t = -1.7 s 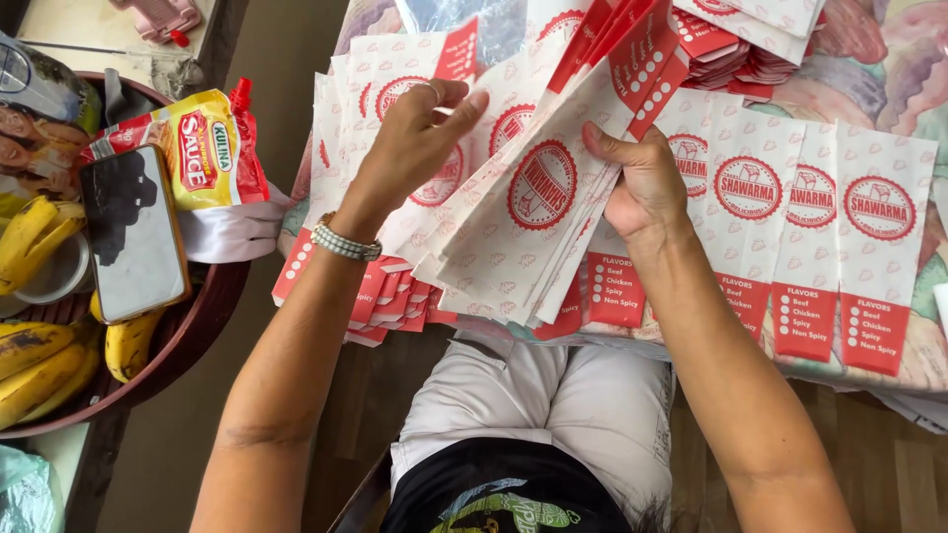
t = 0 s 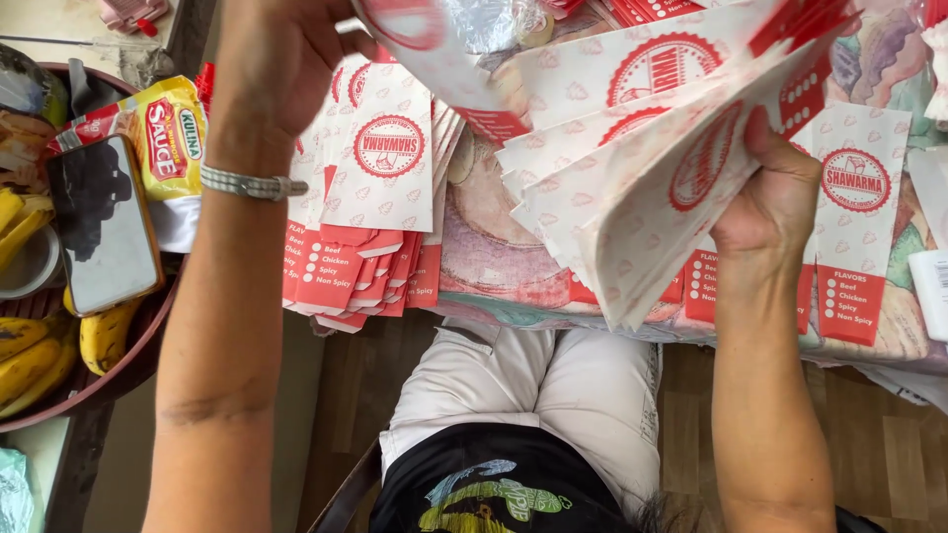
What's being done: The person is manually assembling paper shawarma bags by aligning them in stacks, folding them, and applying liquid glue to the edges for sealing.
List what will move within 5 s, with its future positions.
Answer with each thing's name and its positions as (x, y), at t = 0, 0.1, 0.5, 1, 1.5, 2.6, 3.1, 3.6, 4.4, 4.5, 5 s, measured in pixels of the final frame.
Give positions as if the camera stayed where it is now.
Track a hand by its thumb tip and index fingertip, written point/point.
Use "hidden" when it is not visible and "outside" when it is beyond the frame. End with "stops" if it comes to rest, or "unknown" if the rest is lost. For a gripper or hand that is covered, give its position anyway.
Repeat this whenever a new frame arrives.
bunch of red and white shawarma paper bags: (689, 155) (696, 162) (702, 165) (703, 173) (706, 178) (715, 185) (726, 185) (722, 190) (609, 235) (598, 234) (622, 226)
red and white shawarma paper bag: hidden (377, 81) (384, 125) (387, 100) (390, 117) (379, 113) (365, 99) (278, 66) (398, 162) stops
right hand: (745, 124)/(745, 91) (754, 121)/(753, 91) (764, 130)/(761, 98) (765, 139)/(757, 102) (774, 145)/(763, 106) (786, 161)/(772, 120) (802, 159)/(790, 114) (789, 160)/(781, 119) (670, 193)/(668, 153) (664, 192)/(666, 145) (684, 196)/(730, 151)

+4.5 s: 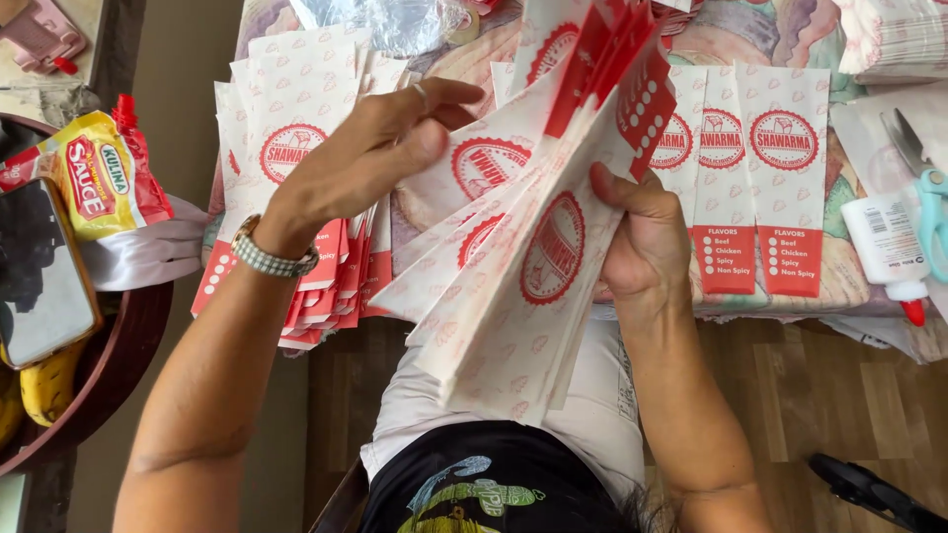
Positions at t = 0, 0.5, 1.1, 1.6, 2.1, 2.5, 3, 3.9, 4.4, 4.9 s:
bunch of red and white shawarma paper bags: (541, 222) (569, 209) (536, 285) (542, 291) (538, 284) (535, 319) (679, 164) (295, 157) (219, 172) (293, 178)
red and white shawarma paper bag: hidden hidden hidden hidden (520, 264) (518, 258) (472, 185) hidden hidden hidden
red and white shawarma paper bag: hidden hidden hidden hidden hidden hidden hidden (342, 172) (462, 165) (489, 172)
left hand: (436, 133)/(478, 97) (535, 225)/(526, 187) (519, 298)/(517, 259) (547, 292)/(503, 275) (521, 249)/(475, 242) (510, 237)/(453, 213) (458, 183)/(438, 190) (305, 197)/(264, 118) (193, 186)/(118, 85) (400, 179)/(327, 131)
right hand: (594, 174)/(594, 128) (609, 175)/(650, 127) (585, 284)/(611, 186) (614, 283)/(618, 266) (592, 282)/(564, 267) (636, 267)/(607, 282) (712, 219)/(760, 176) (371, 222)/(384, 182) (488, 191)/(509, 171) (498, 221)/(507, 225)

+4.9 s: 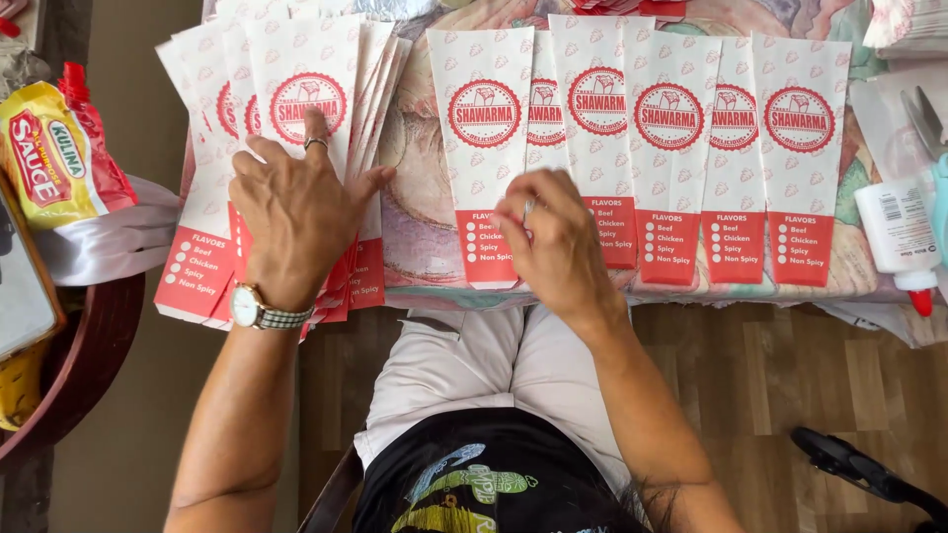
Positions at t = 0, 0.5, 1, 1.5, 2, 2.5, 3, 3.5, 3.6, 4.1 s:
red and white shawarma paper bag: (307, 148) (303, 153) (303, 153) (303, 153) (300, 153) (398, 144) (432, 148) (440, 137) (440, 141) (435, 146)
left hand: (388, 161)/(305, 106) (480, 284)/(475, 273) (472, 276)/(468, 273) (484, 264)/(470, 262) (355, 210)/(327, 170) (387, 232)/(390, 181) (394, 216)/(416, 184) (428, 249)/(446, 225) (418, 249)/(430, 236) (414, 275)/(412, 272)
right hand: (495, 209)/(506, 214) (487, 288)/(493, 257) (498, 275)/(502, 274) (496, 267)/(505, 268) (506, 269)/(497, 253) (513, 264)/(504, 239) (516, 261)/(506, 236) (521, 257)/(502, 230) (502, 260)/(484, 240) (437, 277)/(446, 273)

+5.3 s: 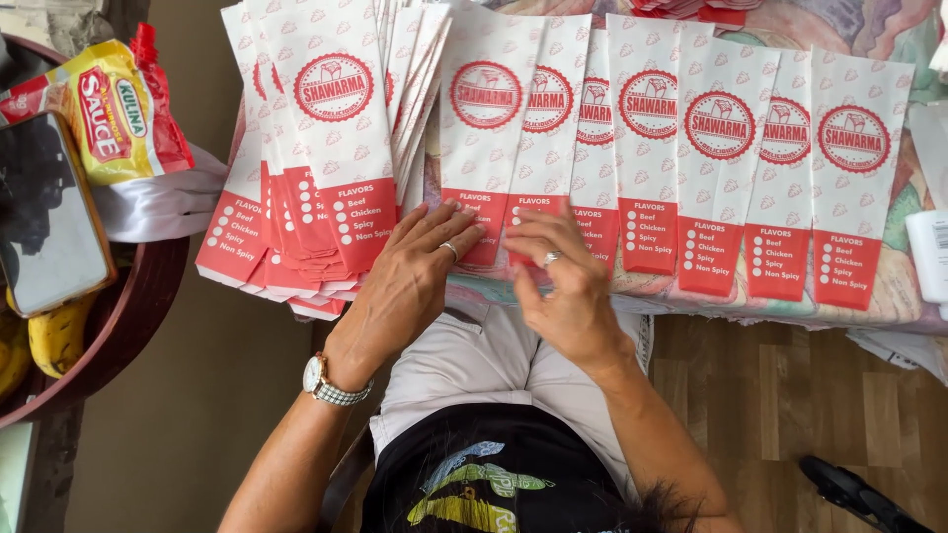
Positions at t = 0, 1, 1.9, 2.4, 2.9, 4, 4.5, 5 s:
white glue bottle with red tip: (930, 258) (930, 258) (930, 258) (930, 258) (939, 257) outside outside outside
left hand: (446, 253)/(483, 233) (511, 251)/(520, 217) (477, 211)/(475, 184) (774, 253)/(795, 234) (833, 280)/(821, 287) (827, 312)/(840, 278) (822, 313)/(841, 278) (844, 314)/(841, 278)
right hand: (514, 260)/(504, 244) (594, 264)/(599, 246) (740, 271)/(740, 284) outside (924, 284)/outside outside (936, 328)/outside (946, 332)/outside

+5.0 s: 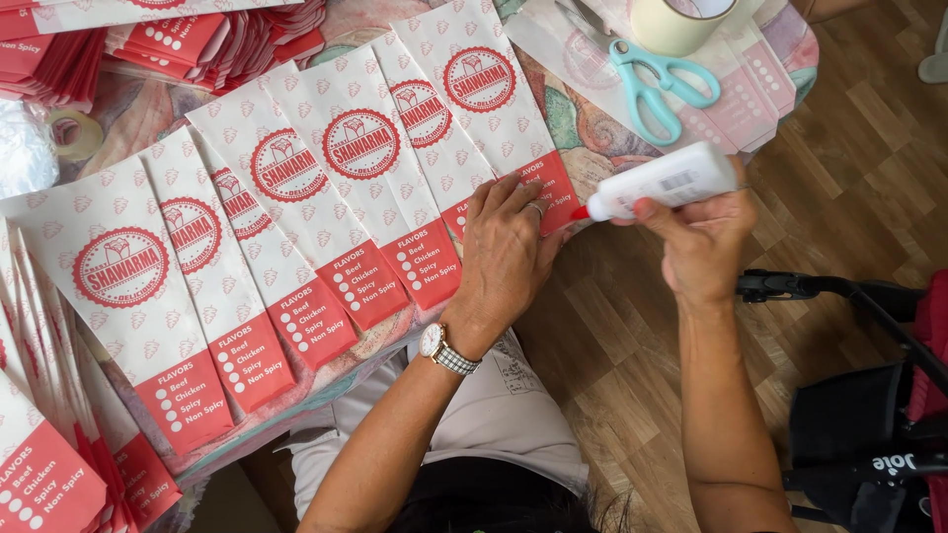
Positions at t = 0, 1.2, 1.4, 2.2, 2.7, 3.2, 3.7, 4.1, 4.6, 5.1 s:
white glue bottle with red tip: (664, 184) (664, 185) (694, 185) (568, 229) (566, 230) (593, 216) (595, 220) (617, 213) (536, 242) (520, 252)
left hand: (564, 232)/(544, 203) (520, 215)/(539, 198) (500, 202)/(529, 194) (495, 285)/(492, 240) (505, 280)/(492, 238) (490, 252)/(490, 238) (471, 249)/(488, 237) (454, 250)/(489, 233) (439, 294)/(435, 279) (432, 322)/(432, 274)
right hand: (630, 203)/(689, 159) (638, 197)/(690, 165) (676, 195)/(702, 170) (546, 251)/(587, 206) (545, 249)/(585, 202) (570, 235)/(617, 202) (566, 238)/(616, 200) (589, 228)/(630, 194) (517, 263)/(558, 210) (499, 277)/(534, 224)

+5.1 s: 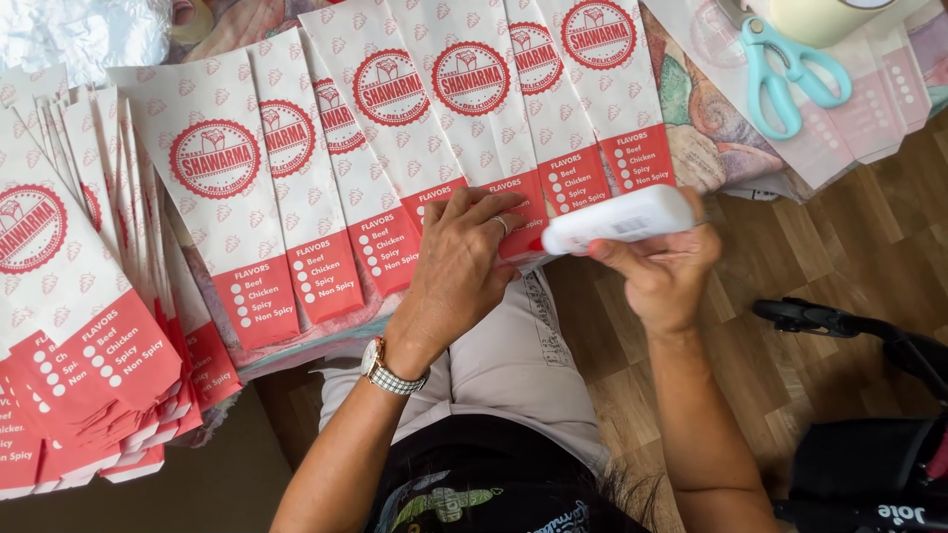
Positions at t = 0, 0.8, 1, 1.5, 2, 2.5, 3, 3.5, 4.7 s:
white glue bottle with red tip: (618, 221) (644, 222) (604, 226) (667, 215) (582, 213) (535, 233) (563, 223) (585, 220) (599, 215)
left hand: (510, 275)/(522, 226) (524, 250)/(522, 228) (512, 237)/(523, 229) (487, 235)/(522, 223) (450, 265)/(446, 258) (460, 288)/(451, 262) (459, 292)/(450, 260) (452, 264)/(449, 257) (432, 252)/(457, 247)
right hand: (589, 242)/(640, 194) (614, 239)/(675, 194) (576, 245)/(630, 202) (641, 231)/(685, 190) (563, 235)/(615, 184) (515, 259)/(553, 216) (538, 248)/(583, 209) (560, 242)/(610, 201) (574, 230)/(621, 183)

